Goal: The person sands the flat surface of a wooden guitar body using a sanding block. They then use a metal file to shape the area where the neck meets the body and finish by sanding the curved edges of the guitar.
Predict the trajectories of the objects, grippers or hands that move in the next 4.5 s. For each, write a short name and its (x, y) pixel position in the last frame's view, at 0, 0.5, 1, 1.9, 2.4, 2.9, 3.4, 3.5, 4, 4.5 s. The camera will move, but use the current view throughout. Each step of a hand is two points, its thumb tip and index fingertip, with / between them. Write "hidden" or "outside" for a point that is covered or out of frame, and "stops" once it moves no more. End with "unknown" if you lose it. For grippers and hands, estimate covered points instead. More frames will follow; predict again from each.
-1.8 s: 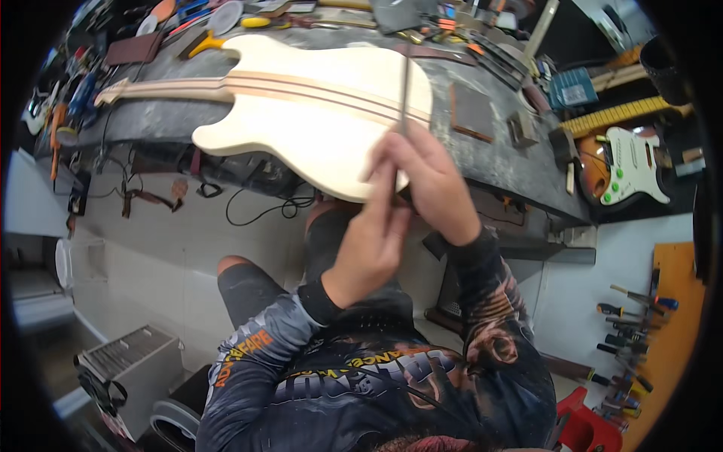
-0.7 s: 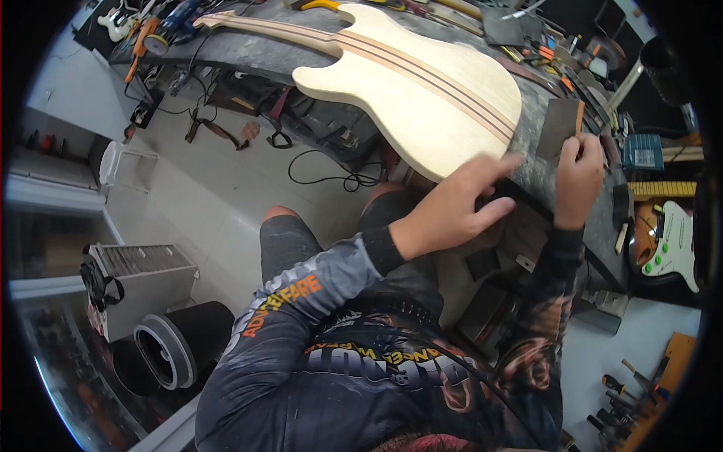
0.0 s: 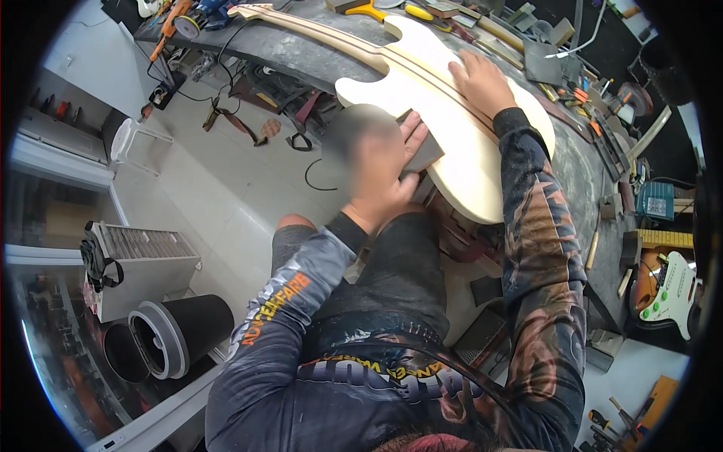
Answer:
flat wooden sanding block with dark sandpaper: (416, 145) (372, 124) (409, 140) (415, 158) (349, 116) (416, 167) (423, 170) (425, 179) (423, 154) (401, 146)
left hand: (411, 174)/(428, 131) (368, 152)/(378, 106) (396, 169)/(417, 127) (409, 190)/(437, 146) (350, 144)/(357, 99) (398, 176)/(436, 152) (416, 194)/(446, 153) (408, 187)/(445, 159) (411, 174)/(428, 130) (396, 167)/(415, 128)

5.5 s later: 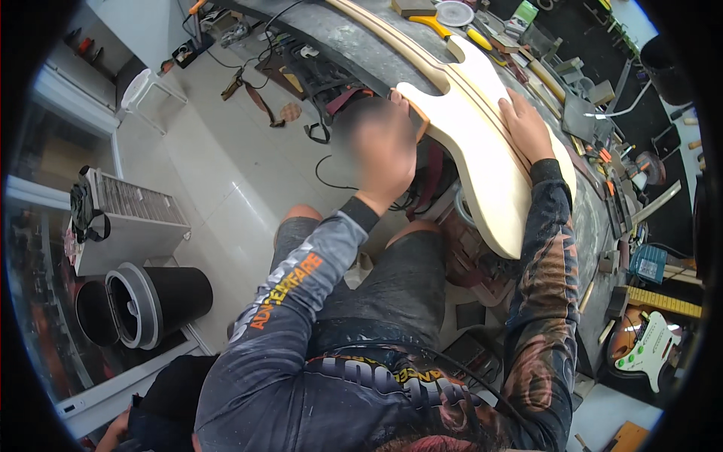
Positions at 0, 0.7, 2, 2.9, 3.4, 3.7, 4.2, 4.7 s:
unfinished pale wooden guitar: (481, 115) (486, 114) (489, 123) (487, 123) (487, 127) (489, 129) (487, 129) (490, 120)
flat wooden sanding block with dark sandpaper: (409, 122) (470, 208) (376, 161) (404, 108) (453, 202) (497, 252) (474, 241) (514, 261)
left hand: (406, 151)/(410, 102) (449, 219)/(484, 186) (383, 172)/(379, 142) (407, 127)/(413, 88) (425, 219)/(470, 200) (467, 259)/(516, 261) (446, 248)/(493, 242) (498, 272)/(527, 249)
right hand: (502, 99)/(510, 88) (504, 101)/(510, 88) (492, 199)/(478, 173) (534, 149)/(553, 132) (532, 147)/(554, 131) (532, 149)/(554, 132) (537, 150)/(553, 131) (550, 147)/(556, 129)

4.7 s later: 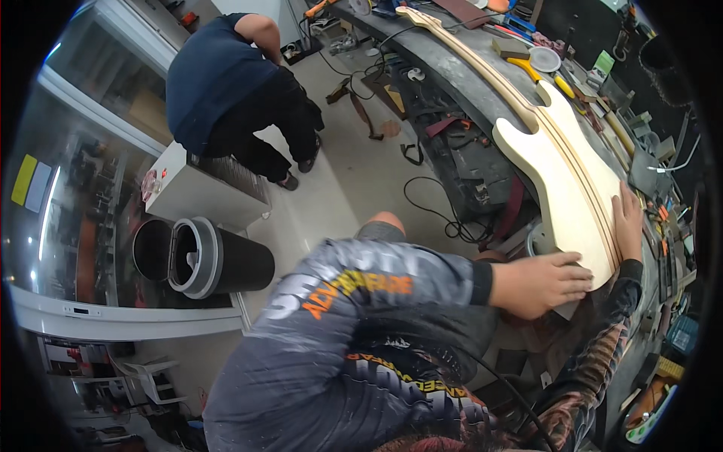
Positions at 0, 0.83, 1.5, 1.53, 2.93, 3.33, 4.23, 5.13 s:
flat wooden sanding block with dark sandpaper: (567, 296) (572, 283) (588, 260) (588, 263) (547, 220) (549, 245) (541, 179) (512, 137)
left hand: (551, 304)/(581, 287) (557, 300)/(589, 288) (586, 287)/(611, 268) (582, 289)/(608, 271) (526, 236)/(563, 208) (526, 262)/(565, 240) (519, 189)/(548, 164) (508, 142)/(513, 113)
right hand: (616, 199)/(624, 182) (622, 197)/(622, 186) (621, 189)/(622, 177) (622, 192)/(623, 181) (625, 203)/(625, 191) (628, 208)/(628, 196) (632, 211)/(630, 199) (631, 213)/(632, 201)

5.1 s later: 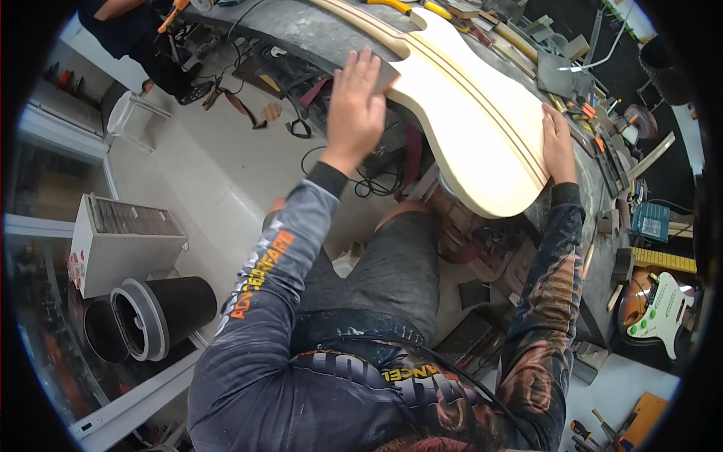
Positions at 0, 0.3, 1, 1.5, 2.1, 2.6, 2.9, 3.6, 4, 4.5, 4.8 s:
unfinished pale wooden guitar: (463, 88) (463, 87) (467, 73) (433, 56) (463, 86) stops
flat wooden sanding block with dark sandpaper: (377, 77) (401, 98) (393, 110) (292, 185) (323, 202) (319, 203) (326, 204) (327, 207) (325, 206) (326, 206) (331, 209)
left hand: (373, 84)/(371, 51) (402, 123)/(401, 78) (395, 129)/(404, 101) (273, 178)/(292, 171) (306, 193)/(316, 190) (304, 194)/(313, 191) (312, 196)/(321, 193) (315, 197)/(325, 193) stops
right hand: (547, 115)/(545, 103) (547, 115)/(544, 103) (549, 105)/(547, 94) (454, 132)/(469, 102) (406, 110)/(409, 68) (470, 197)/(454, 160) (453, 175)/(438, 140) (451, 169)/(439, 130) (463, 179)/(448, 139) (473, 195)/(462, 168) (486, 211)/(485, 203)

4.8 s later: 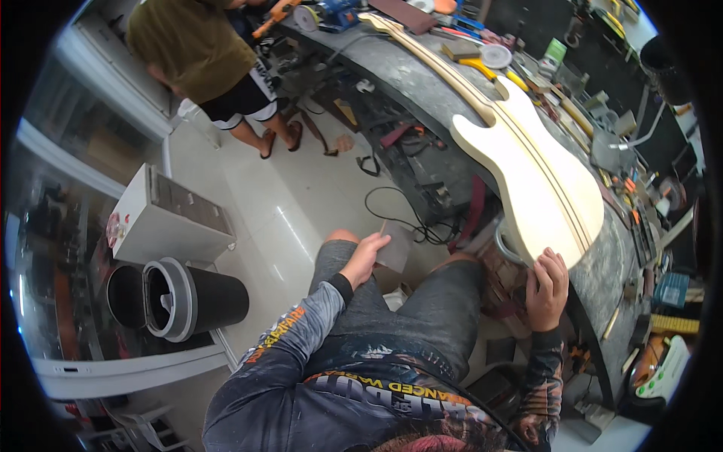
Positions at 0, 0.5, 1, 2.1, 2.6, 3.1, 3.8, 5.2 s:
right hand: (534, 266)/(536, 258) (557, 271)/(567, 262) (553, 264)/(535, 250) (561, 265)/(544, 271) (496, 181)/(531, 163) (475, 154)/(494, 129) (466, 135)/(476, 110) (536, 200)/(542, 177)

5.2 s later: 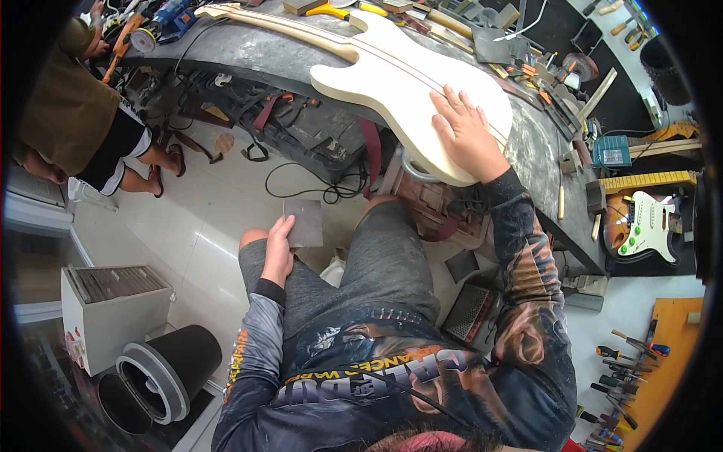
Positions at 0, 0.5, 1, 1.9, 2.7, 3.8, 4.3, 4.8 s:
unfinished pale wooden guitar: (409, 77) (409, 77) (409, 77) (409, 77) (409, 77) (415, 89) (416, 92) (417, 117)
flat wooden sanding block with dark sandpaper: (303, 223) (302, 224) (302, 223) (273, 150) (285, 157) (531, 142) (542, 155) (542, 155)
left hand: (290, 215)/(299, 212) (290, 215)/(298, 211) (290, 215)/(299, 212) (268, 153)/(272, 142) (286, 163)/(285, 149) (324, 40)/(349, 22) (301, 43)/(321, 37) (270, 103)/(279, 89)
right hand: (436, 120)/(435, 95) (455, 125)/(459, 101) (457, 111)/(467, 89) (448, 88)/(457, 67) (457, 87)/(456, 70) (535, 161)/(549, 141) (457, 167)/(445, 159) (485, 193)/(473, 175)

